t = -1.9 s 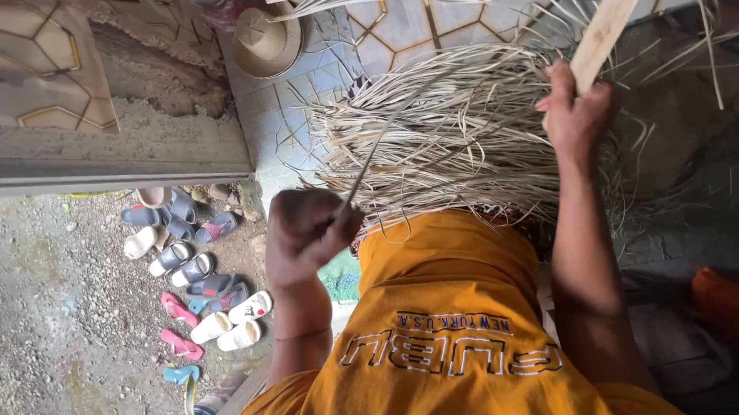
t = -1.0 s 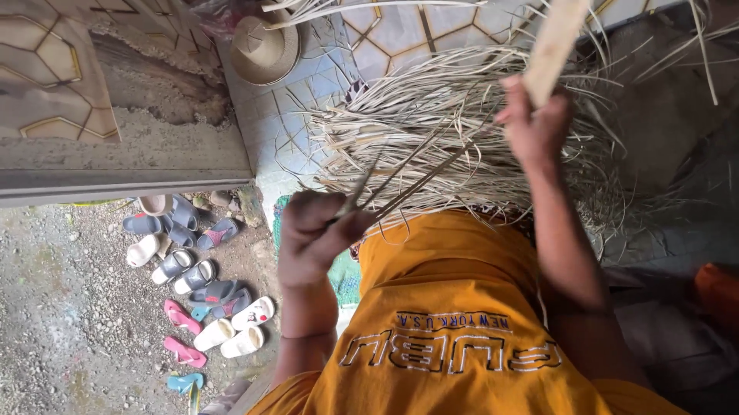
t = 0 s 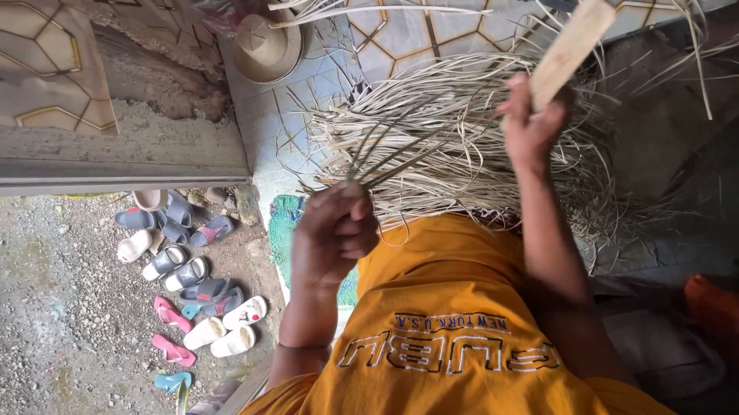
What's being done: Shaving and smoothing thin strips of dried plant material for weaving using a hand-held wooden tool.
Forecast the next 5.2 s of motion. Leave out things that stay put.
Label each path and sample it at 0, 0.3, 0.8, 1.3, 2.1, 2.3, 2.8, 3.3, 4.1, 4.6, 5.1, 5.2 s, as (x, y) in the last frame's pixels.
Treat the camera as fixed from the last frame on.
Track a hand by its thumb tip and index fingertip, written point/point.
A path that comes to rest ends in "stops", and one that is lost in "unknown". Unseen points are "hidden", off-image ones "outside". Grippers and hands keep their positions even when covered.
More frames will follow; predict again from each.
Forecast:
flat wooden scraper: (560, 60) (569, 113) (564, 53) (595, 166) (554, 60) (609, 71) (487, 168) (561, 73) (472, 132) (576, 54) (605, 131) (511, 140)
small bunch of dried plant strips: (418, 141) (413, 130) (429, 149) (429, 128) (452, 148) (365, 206) (428, 142) (426, 133) (405, 169) (402, 178) (430, 133) (444, 135)
left hand: (353, 193)/(358, 216) (364, 172)/(375, 191) (364, 200)/(366, 218) (391, 182)/(402, 212) (391, 218)/(389, 252) (337, 231)/(334, 268) (393, 183)/(395, 204) (343, 220)/(344, 265) (392, 179)/(389, 197) (345, 233)/(336, 256) (397, 181)/(393, 183) (410, 182)/(405, 186)
right hand: (521, 74)/(528, 77) (492, 107)/(486, 102) (516, 70)/(519, 59) (493, 156)/(474, 153) (504, 75)/(501, 70) (567, 79)/(560, 72) (420, 166)/(400, 145) (516, 82)/(517, 86) (410, 151)/(393, 127) (532, 71)/(525, 79) (526, 151)/(513, 147) (461, 160)/(450, 150)

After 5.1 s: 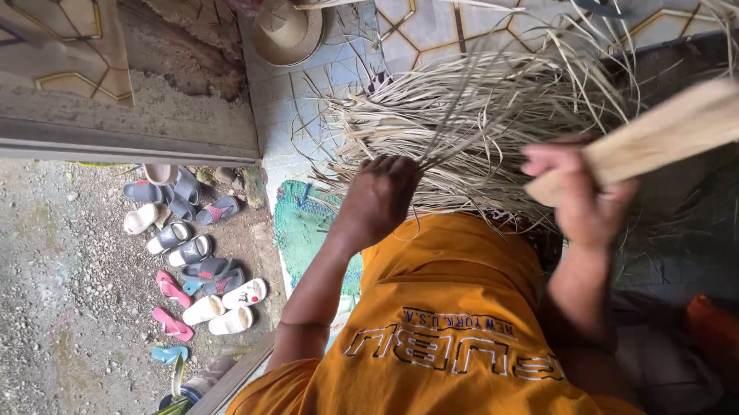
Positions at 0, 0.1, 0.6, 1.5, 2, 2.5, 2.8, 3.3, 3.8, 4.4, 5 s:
flat wooden scraper: (641, 144) (542, 143) (466, 134) (537, 160) (523, 124) (540, 66) (607, 48) (666, 59) (500, 105) (482, 78) outside
small bunch of dried plant strips: (456, 129) (471, 132) (489, 113) (452, 143) (449, 152) (462, 134) (493, 146) (423, 140) (460, 146) (444, 149) (477, 124)
left hand: (417, 175)/(412, 176) (430, 177)/(424, 181) (440, 187)/(423, 196) (428, 165)/(436, 179) (437, 157)/(433, 173) (448, 154)/(456, 192) (451, 203)/(448, 233) (375, 196)/(380, 201) (443, 163)/(437, 169) (435, 184)/(409, 206) (351, 169)/(349, 178)
right hand: (554, 157)/(542, 151) (487, 159)/(477, 148) (431, 144)/(434, 137) (478, 150)/(467, 123) (448, 132)/(444, 146) (481, 83)/(474, 90) (548, 62)/(532, 89) (617, 66)/(604, 69) (466, 133)/(456, 110) (452, 98)/(459, 116) (698, 65)/(699, 80)

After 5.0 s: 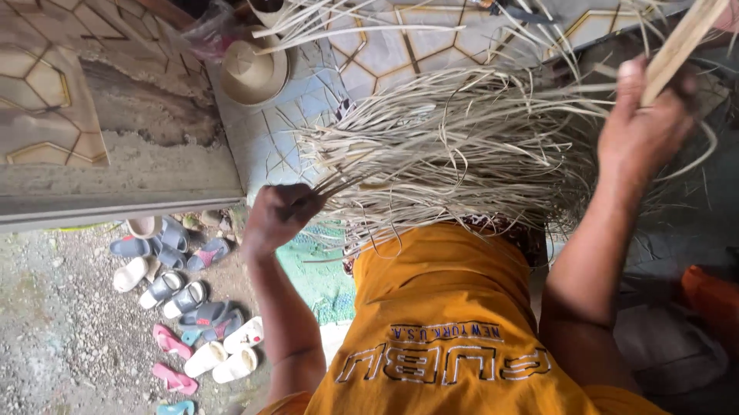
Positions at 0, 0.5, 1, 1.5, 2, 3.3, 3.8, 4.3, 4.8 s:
flat wooden scraper: (679, 48) (349, 152) (501, 157) (467, 189) (468, 125) (463, 91) (472, 83) (438, 112) (513, 82)
small bunch of dried plant strips: (433, 141) (360, 190) (391, 144) (403, 135) (397, 158) (407, 169) (401, 154) (426, 151) (430, 158)
left hand: (321, 198)/(321, 207) (351, 194)/(334, 213) (348, 161)/(346, 189) (372, 166)/(383, 185) (380, 185)/(371, 196) (369, 217)/(345, 239) (315, 180)/(297, 152) (431, 159)/(427, 165) (419, 161)/(418, 176)
right hand: (622, 63)/(629, 76) (344, 182)/(359, 197) (436, 164)/(417, 167) (410, 168)/(393, 155) (422, 146)/(410, 146) (433, 111)/(435, 118) (454, 112)/(453, 122) (425, 129)/(442, 153) (477, 105)/(472, 99)

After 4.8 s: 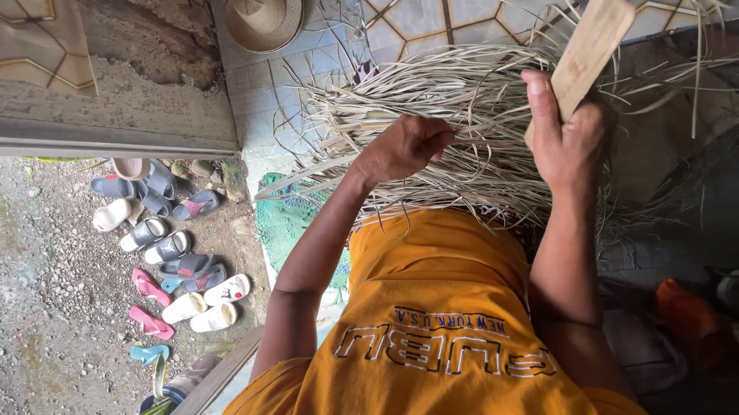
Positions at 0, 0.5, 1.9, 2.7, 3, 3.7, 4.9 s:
flat wooden scraper: (583, 63) (467, 111) (579, 50) (484, 111) (495, 92) (491, 109) (504, 113)
small bunch of dried plant strips: (468, 138) (448, 142) (478, 148) (437, 143) (449, 150) (433, 147) (435, 134)
left hand: (453, 140)/(447, 156) (454, 150)/(441, 160) (445, 184)/(450, 193) (444, 159)/(437, 166) (447, 168)/(444, 169) (437, 160)/(435, 160) (426, 146)/(425, 148)
right hand: (536, 85)/(530, 77) (454, 116)/(464, 117) (552, 42)/(563, 69) (450, 130)/(447, 132) (466, 101)/(487, 110) (451, 127)/(446, 135) (474, 134)/(469, 144)

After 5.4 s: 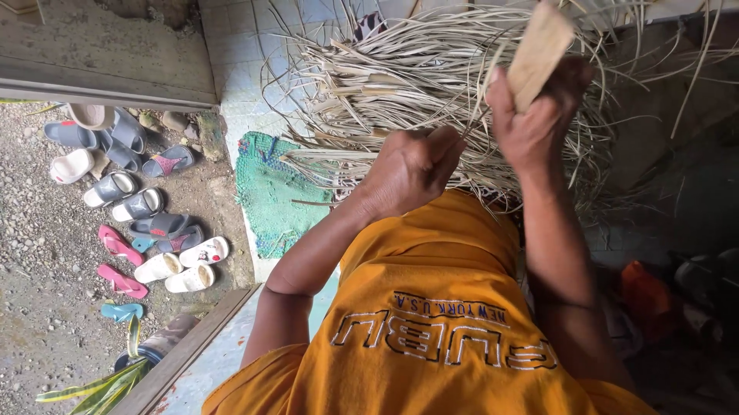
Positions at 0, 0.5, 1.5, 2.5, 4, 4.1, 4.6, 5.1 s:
flat wooden scraper: (535, 63) (665, 46) (469, 111) (486, 63) (587, 54) (505, 74) (578, 43) (482, 100)
small bunch of dried plant strips: (468, 129) (482, 121) (436, 151) (372, 105) (427, 162) (335, 132) (434, 169) (349, 120)
left hand: (453, 150)/(449, 164) (421, 150)/(415, 163) (436, 165)/(438, 169) (450, 140)/(462, 127) (406, 164)/(413, 154) (427, 163)/(434, 154) (414, 187)/(415, 177) (444, 157)/(444, 152)
right hand: (492, 71)/(528, 90) (621, 53)/(614, 60) (443, 122)/(448, 127) (461, 95)/(487, 117) (545, 63)/(535, 75) (472, 118)/(468, 123) (541, 76)/(566, 94) (468, 128)/(454, 137)

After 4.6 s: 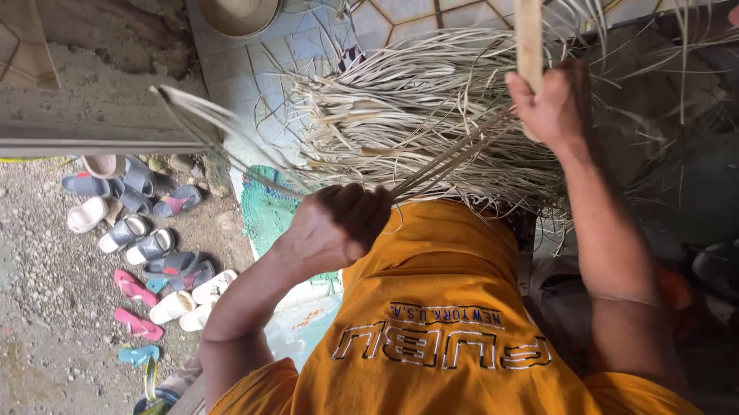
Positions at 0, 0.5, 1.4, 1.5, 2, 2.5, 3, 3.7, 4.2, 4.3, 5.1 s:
flat wooden scraper: (530, 48) (437, 113) (501, 94) (490, 95) (408, 102) (478, 50) (477, 75) (446, 97) (435, 96) (435, 97) (570, 39)
small bunch of dried plant strips: (410, 182) (316, 148) (425, 119) (423, 124) (460, 90) (390, 146) (386, 154) (416, 155) (431, 147) (432, 146) (462, 161)
left hand: (379, 200)/(381, 191) (405, 169)/(406, 164) (391, 145)/(394, 154) (397, 148)/(396, 156) (393, 156)/(386, 168) (309, 201)/(314, 203) (281, 201)/(286, 191) (398, 168)/(397, 147) (435, 157)/(424, 163) (436, 159)/(424, 163) (419, 177)/(419, 189)
right hand: (502, 82)/(529, 96) (429, 140)/(418, 150) (456, 109)/(452, 136) (443, 106)/(434, 105) (394, 116)/(387, 114) (459, 75)/(452, 72) (449, 102)/(442, 98) (425, 121)/(425, 126) (424, 117)/(446, 142) (426, 118)/(449, 142) (545, 35)/(552, 38)

